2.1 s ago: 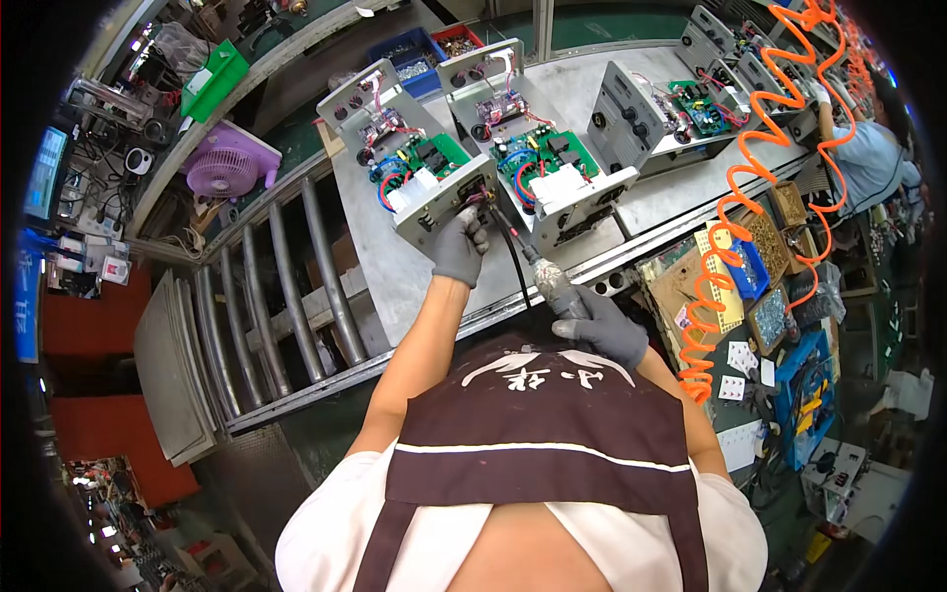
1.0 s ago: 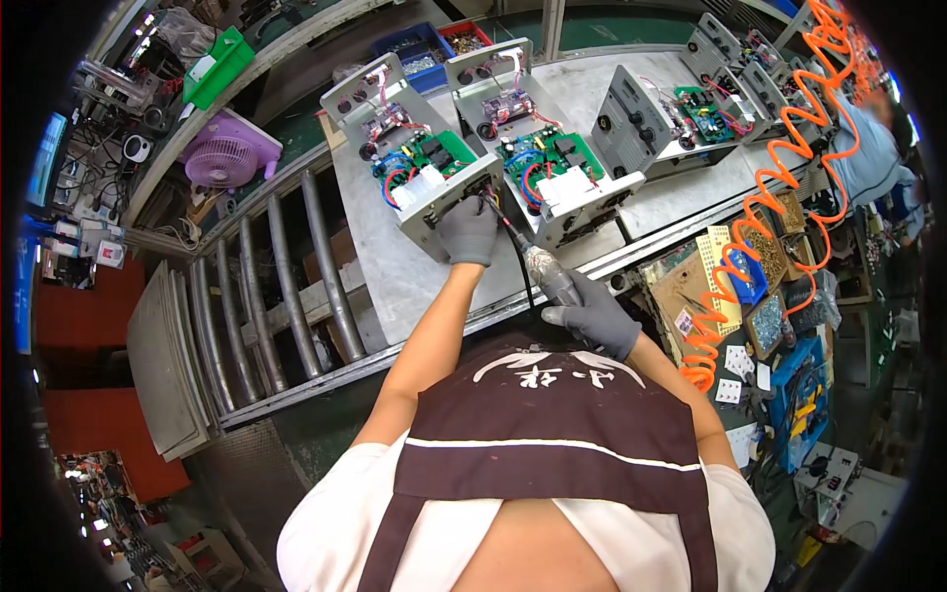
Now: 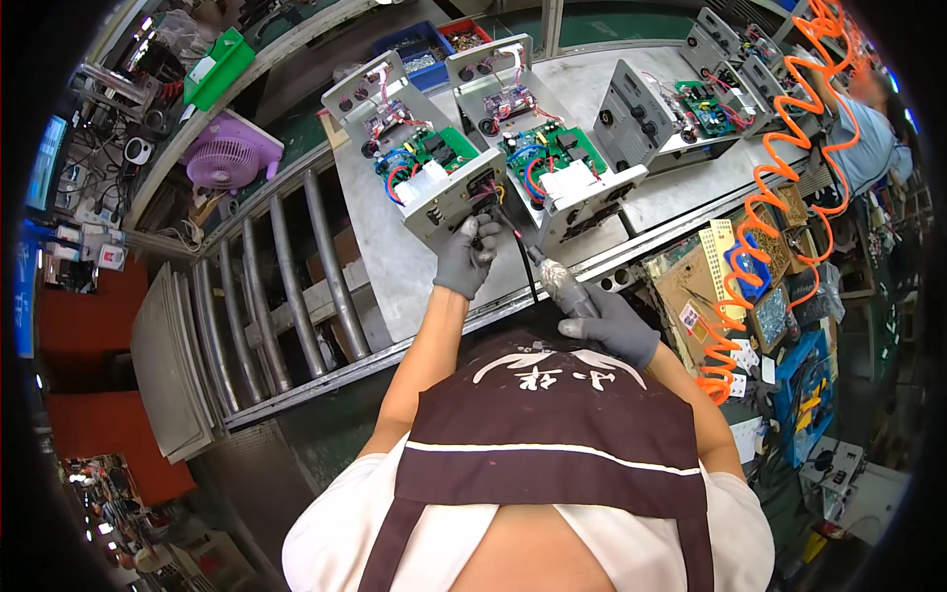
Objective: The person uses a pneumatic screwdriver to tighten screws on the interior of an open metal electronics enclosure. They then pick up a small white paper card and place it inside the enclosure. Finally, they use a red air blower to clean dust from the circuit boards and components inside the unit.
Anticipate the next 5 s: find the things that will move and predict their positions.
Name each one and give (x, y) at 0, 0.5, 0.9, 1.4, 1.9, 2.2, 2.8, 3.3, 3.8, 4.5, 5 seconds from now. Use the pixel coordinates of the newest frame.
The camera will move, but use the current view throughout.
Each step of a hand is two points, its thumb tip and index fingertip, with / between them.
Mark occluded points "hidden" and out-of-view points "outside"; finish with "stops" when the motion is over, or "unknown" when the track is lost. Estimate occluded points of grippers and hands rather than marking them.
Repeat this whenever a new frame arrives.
pneumatic screwdriver: (562, 289) (560, 297) (560, 297) (557, 292) (557, 291) (571, 284) (557, 275) (558, 268) (547, 267) (541, 266) (612, 304)
black power cable: (528, 272) (521, 247) (519, 243) (519, 242) (516, 239) (526, 260) (530, 270) (534, 274) (517, 234) (514, 240) (517, 263)
left hand: (466, 218)/(485, 218) (474, 210)/(496, 226) (474, 211)/(492, 230) (470, 210)/(487, 229) (471, 202)/(490, 212) (486, 194)/(486, 204) (491, 196)/(486, 204) (487, 197)/(480, 207) (489, 194)/(481, 200) (482, 237)/(483, 224) (495, 262)/(507, 252)
right hand: (567, 327)/(563, 298) (566, 339)/(565, 304) (560, 341)/(572, 285) (560, 337)/(572, 278) (556, 332)/(558, 286) (567, 324)/(570, 285) (555, 316)/(561, 273) (560, 307)/(559, 268) (550, 303)/(545, 282) (546, 297)/(538, 283) (626, 339)/(615, 305)

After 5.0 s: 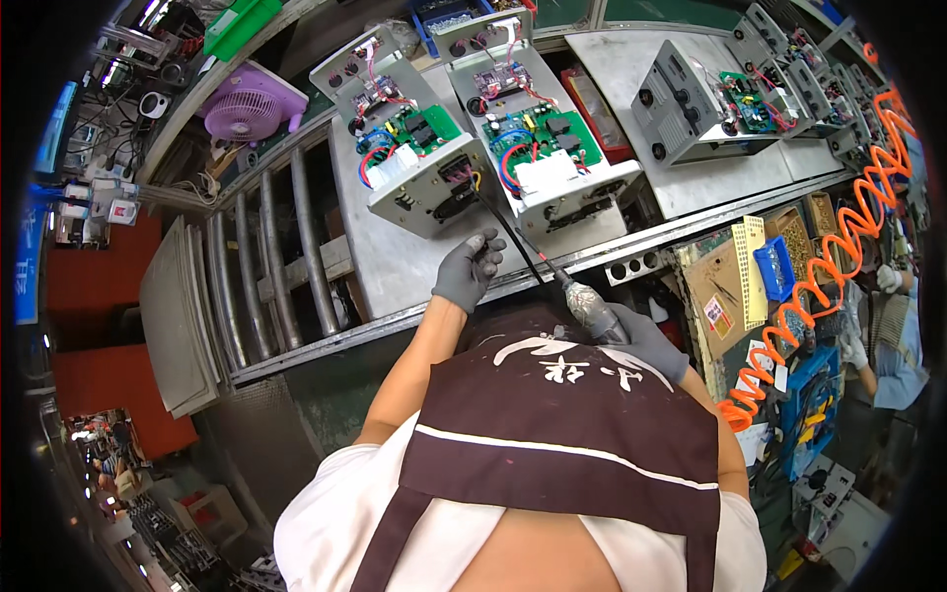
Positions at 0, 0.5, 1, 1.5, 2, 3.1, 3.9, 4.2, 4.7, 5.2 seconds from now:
pneumatic screwdriver: (590, 309) (616, 333) (635, 343) (642, 342) (654, 368) (648, 488) (723, 463) (741, 511) (718, 589) (659, 423)
black power cable: hidden hidden hidden hidden hidden (761, 483) (734, 439) (699, 411) (628, 403) (577, 373)
left hand: (478, 244)/(493, 233) (518, 261)/(527, 244) (557, 257)/(568, 248) (568, 240)/(575, 248) (633, 260)/(619, 270) (782, 426)/(776, 425) (759, 398)/(750, 405) (701, 408)/(703, 408) (600, 356)/(604, 358) (542, 317)/(550, 322)
right hand: (596, 351)/(595, 308) (627, 370)/(623, 329) (639, 383)/(638, 339) (636, 390)/(645, 339) (646, 398)/(657, 375) (641, 488)/(638, 490) (712, 469)/(713, 454) (719, 517)/(735, 492) (684, 584)/(710, 560) (628, 467)/(643, 425)

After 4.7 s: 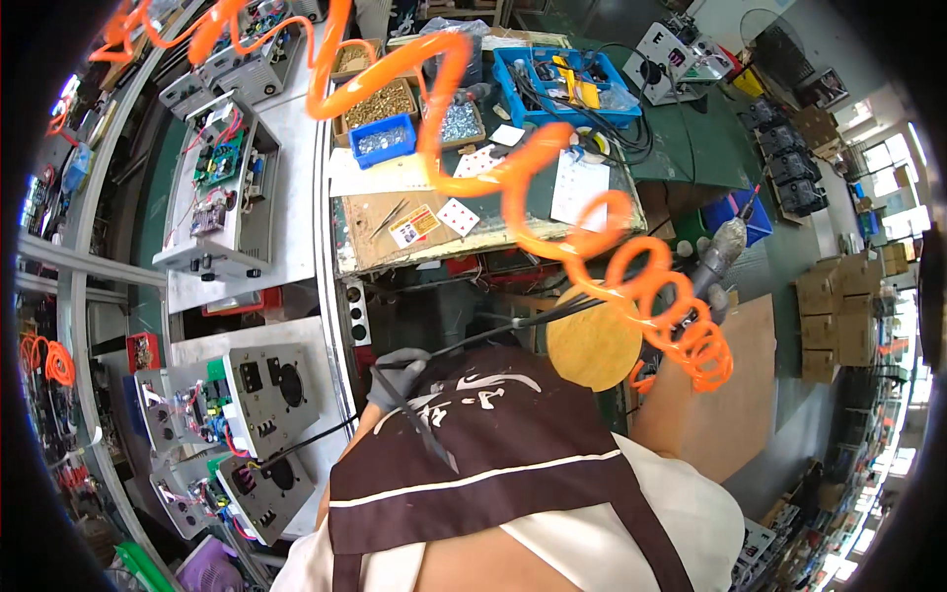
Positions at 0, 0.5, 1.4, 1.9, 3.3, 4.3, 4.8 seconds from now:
pneumatic screwdriver: (722, 250) (454, 354) (387, 377) (372, 381) (395, 393) (381, 345) (357, 345)
black power cable: (481, 336) (451, 376) (350, 330) (352, 318) (347, 322) (337, 392) (339, 381)
left hand: (422, 365)/(427, 359) (390, 403)/(398, 395) (281, 407)/(286, 388) (275, 407)/(279, 402) (285, 312)/(309, 290) (289, 363)/(296, 370) (287, 361)/(290, 359)
right hand: (694, 308)/(676, 262) (490, 399)/(462, 364) (433, 402)/(401, 373) (420, 396)/(390, 365) (435, 394)/(394, 380) (428, 362)/(404, 346) (392, 362)/(376, 349)

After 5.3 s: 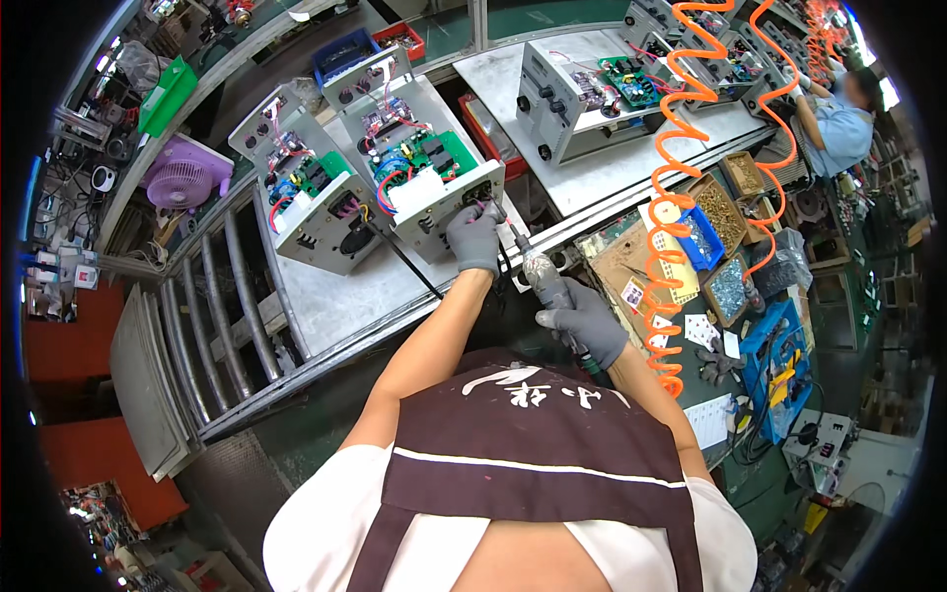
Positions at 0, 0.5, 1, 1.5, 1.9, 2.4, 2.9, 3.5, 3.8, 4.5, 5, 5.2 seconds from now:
pneumatic screwdriver: (546, 284) (550, 287) (540, 328) (536, 336) (543, 335) (548, 327) (553, 305) (553, 302) (548, 295) (534, 282) (540, 285) (551, 295)
black power cable: (503, 266) (504, 259) (505, 254) (504, 258) (505, 259) (506, 255) (503, 244) (504, 256) (499, 255) (497, 253) (503, 255) (505, 258)
left hand: (494, 202)/(497, 210) (456, 220)/(469, 230) (443, 253)/(446, 236) (445, 247)/(461, 247) (468, 253)/(479, 255) (482, 242)/(488, 245) (463, 216)/(479, 223) (487, 207)/(479, 208) (489, 212)/(483, 209) (487, 213)/(480, 217) (487, 207)/(489, 220) (489, 200)/(494, 220)
right hand: (542, 315)/(544, 294) (543, 317)/(548, 297) (547, 369)/(543, 347) (543, 375)/(542, 352) (546, 372)/(549, 350) (546, 365)/(550, 339) (552, 344)/(552, 321) (550, 341)/(553, 318) (543, 332)/(548, 310) (528, 313)/(533, 307) (536, 320)/(537, 304) (547, 331)/(548, 310)

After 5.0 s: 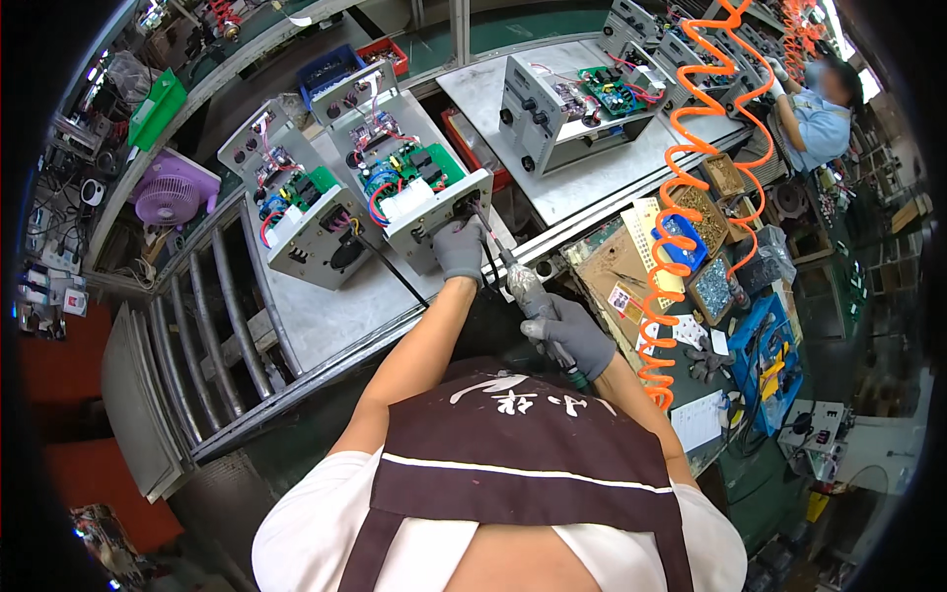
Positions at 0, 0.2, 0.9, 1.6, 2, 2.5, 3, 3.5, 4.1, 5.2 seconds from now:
pneumatic screwdriver: (530, 293) (541, 302) (563, 307) (557, 308) (557, 309) (553, 307) (552, 304) (554, 302) (543, 300) (540, 285)
black power cable: (491, 266) (494, 268) (495, 271) (494, 268) (495, 270) (495, 269) (494, 268) (495, 270) (493, 265) (487, 246)
left hand: (475, 219)/(477, 232) (477, 212)/(482, 231) (476, 220)/(478, 222) (489, 226)/(488, 219) (498, 230)/(495, 218) (487, 219)/(484, 210) (484, 223)/(480, 213) (482, 227)/(480, 215) (479, 226)/(475, 215) (471, 216)/(467, 215)
right hand: (528, 326)/(528, 312) (539, 337)/(538, 317) (563, 342)/(562, 324) (559, 347)/(557, 329) (557, 347)/(557, 329) (550, 341)/(550, 322) (551, 341)/(550, 321) (558, 340)/(557, 323) (546, 337)/(548, 322) (541, 319)/(540, 303)

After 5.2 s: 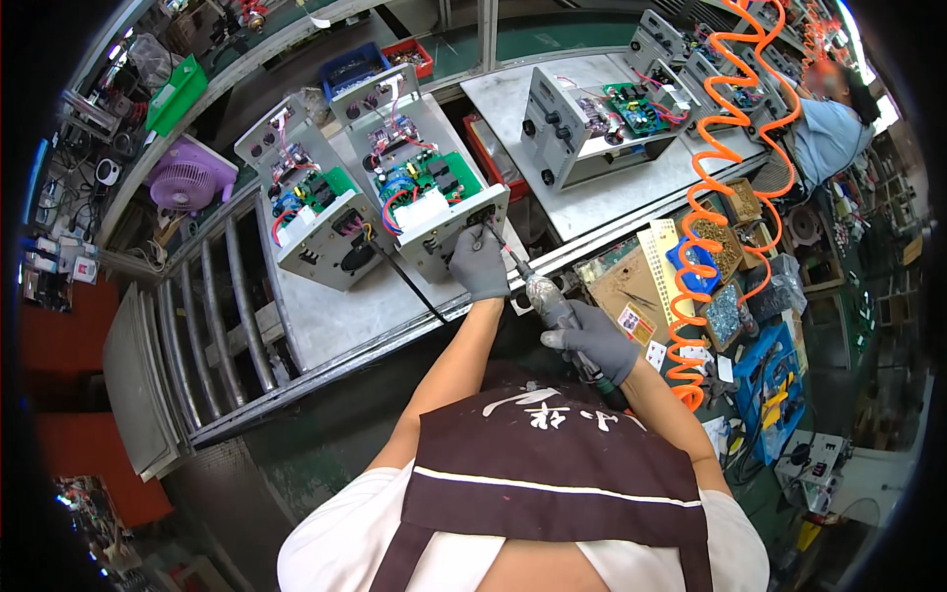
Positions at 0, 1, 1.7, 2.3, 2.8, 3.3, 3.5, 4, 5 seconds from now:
pneumatic screwdriver: (550, 305) (532, 310) (529, 306) (616, 375) (641, 425) (641, 423) (639, 404) (631, 339) (569, 344)
left hand: (486, 228)/(482, 226) (484, 229)/(476, 238) (481, 237)/(480, 235) (634, 311)/(618, 318) (707, 313)/(707, 313) (674, 237)/(672, 230) (672, 285)/(677, 274) (194, 113)/(195, 113) (181, 88)/(177, 90)
right hand: (548, 339)/(549, 322) (524, 346)/(543, 321) (513, 342)/(528, 317) (612, 382)/(608, 361) (631, 447)/(632, 434) (645, 436)/(644, 426) (654, 392)/(652, 381) (590, 286)/(588, 276) (548, 356)/(553, 356)

